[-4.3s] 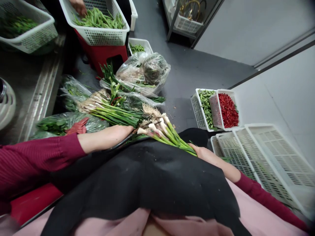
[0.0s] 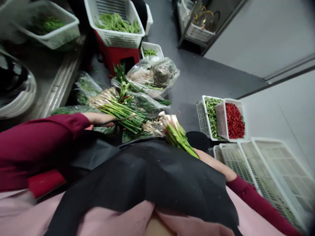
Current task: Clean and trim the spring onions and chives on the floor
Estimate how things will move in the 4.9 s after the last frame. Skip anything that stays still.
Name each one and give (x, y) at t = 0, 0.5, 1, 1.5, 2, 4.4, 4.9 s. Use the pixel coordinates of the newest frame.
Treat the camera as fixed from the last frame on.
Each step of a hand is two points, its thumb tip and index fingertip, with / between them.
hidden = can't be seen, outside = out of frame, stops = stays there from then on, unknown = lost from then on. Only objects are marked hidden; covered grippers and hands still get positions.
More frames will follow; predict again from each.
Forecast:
large bunch of spring onions: (180, 136) (213, 123) (189, 102) (146, 92) (137, 94) hidden (119, 92)
right hand: (188, 163)/(181, 150) (208, 139)/(201, 130) (183, 108)/(183, 101) (140, 101)/(149, 87) (141, 91)/(145, 87) (142, 83)/(138, 76) (190, 60)/(184, 62)

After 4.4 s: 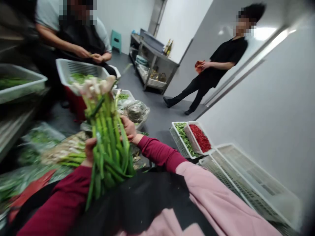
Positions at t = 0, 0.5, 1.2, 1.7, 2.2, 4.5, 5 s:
right hand: (119, 125)/(115, 120) (154, 104)/(151, 105) (118, 108)/(123, 115) (118, 116)/(122, 116) (142, 107)/(142, 104) (134, 111)/(130, 111) (139, 111)/(137, 109)

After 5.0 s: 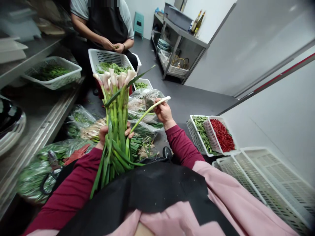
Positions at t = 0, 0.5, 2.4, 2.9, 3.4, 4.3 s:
large bunch of spring onions: (116, 128) (120, 128) hidden (126, 128) (128, 127) (132, 127)
small bunch of spring onions: hidden hidden (184, 96) (150, 128) (151, 127) (152, 117)
left hand: (107, 127)/(126, 123) (119, 125)/(125, 124) unknown
right hand: (157, 100)/(156, 98) (141, 118)/(142, 119) (180, 94)/(177, 93) (135, 117)/(140, 120) (136, 117)/(143, 117) (145, 119)/(143, 118)

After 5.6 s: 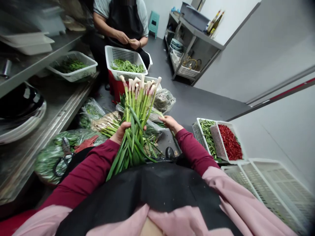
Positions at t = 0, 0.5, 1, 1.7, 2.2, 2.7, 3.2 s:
large bunch of spring onions: (134, 125) (134, 124) (132, 123) (137, 126) (134, 123) (137, 126) (140, 129)
small bunch of spring onions: (166, 121) (180, 105) (162, 117) (160, 110) (172, 96) (192, 102) (170, 97)
left hand: (131, 124)/(134, 124) (132, 123)/(143, 121) (130, 122)/(137, 120) (136, 122)/(134, 123) (135, 121)/(142, 122) unknown
right hand: (157, 119)/(160, 120) (171, 99)/(170, 101) (154, 110)/(158, 111) (154, 117)/(155, 115) (170, 95)/(167, 96) (185, 99)/(184, 99) (162, 89)/(165, 93)

